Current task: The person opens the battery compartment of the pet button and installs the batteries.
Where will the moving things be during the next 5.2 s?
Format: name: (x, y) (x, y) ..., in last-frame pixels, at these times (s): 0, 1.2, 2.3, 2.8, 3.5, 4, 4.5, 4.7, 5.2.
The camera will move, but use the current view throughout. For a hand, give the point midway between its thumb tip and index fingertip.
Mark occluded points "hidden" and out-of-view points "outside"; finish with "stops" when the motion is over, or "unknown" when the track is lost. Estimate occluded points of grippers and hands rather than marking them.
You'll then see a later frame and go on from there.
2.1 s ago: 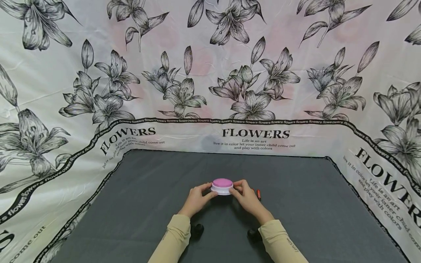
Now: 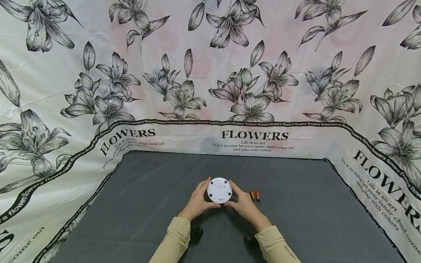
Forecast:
white battery cover: (220, 194) (218, 201) stops
right hand: (230, 191) (227, 199) (229, 199) (228, 194) (223, 197) (221, 201) stops

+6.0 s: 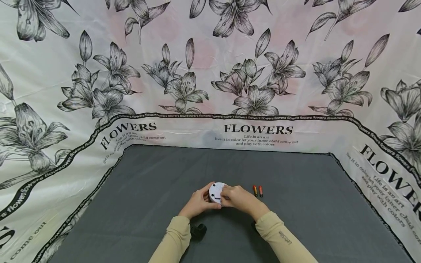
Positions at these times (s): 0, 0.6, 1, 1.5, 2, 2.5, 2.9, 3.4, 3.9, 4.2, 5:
white battery cover: (219, 199) (220, 199) (221, 200) (222, 201) (246, 195) (273, 194) (287, 194) (288, 197) stops
right hand: (225, 198) (225, 199) (225, 201) (227, 203) (247, 197) (274, 195) (288, 196) (290, 199) (290, 199) (291, 200) (277, 197)

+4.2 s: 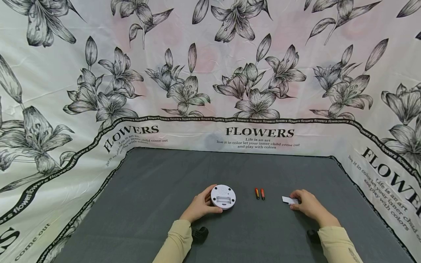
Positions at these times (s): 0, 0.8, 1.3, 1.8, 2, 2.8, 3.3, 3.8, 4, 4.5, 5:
red and black battery: (263, 194) (263, 194) (263, 194) (263, 194) (263, 194) (263, 193) (262, 194) (260, 191) (256, 190) (247, 190) (235, 192)
right hand: (293, 202) (279, 200) (269, 199) (266, 197) (266, 197) (266, 197) (269, 196) (266, 192) (262, 191) (253, 190) (242, 192)

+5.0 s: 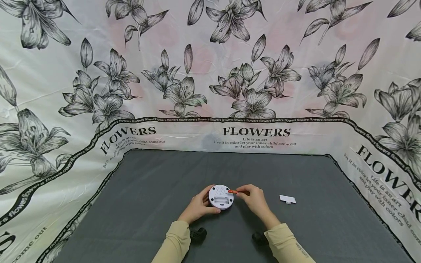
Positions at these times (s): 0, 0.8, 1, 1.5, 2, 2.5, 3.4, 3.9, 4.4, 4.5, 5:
red and black battery: (233, 191) (223, 196) (223, 198) stops
right hand: (239, 192) (230, 195) stops

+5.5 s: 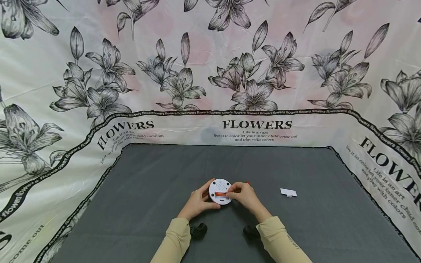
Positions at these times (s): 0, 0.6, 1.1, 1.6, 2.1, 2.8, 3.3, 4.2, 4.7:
red and black battery: (248, 183) (248, 183) (248, 183) (248, 183) (248, 187) (247, 186) (247, 185) (231, 185) (230, 187)
right hand: (231, 193) (239, 193) (249, 189) (252, 189) (251, 191) (252, 189) (252, 187) (238, 185) (236, 185)

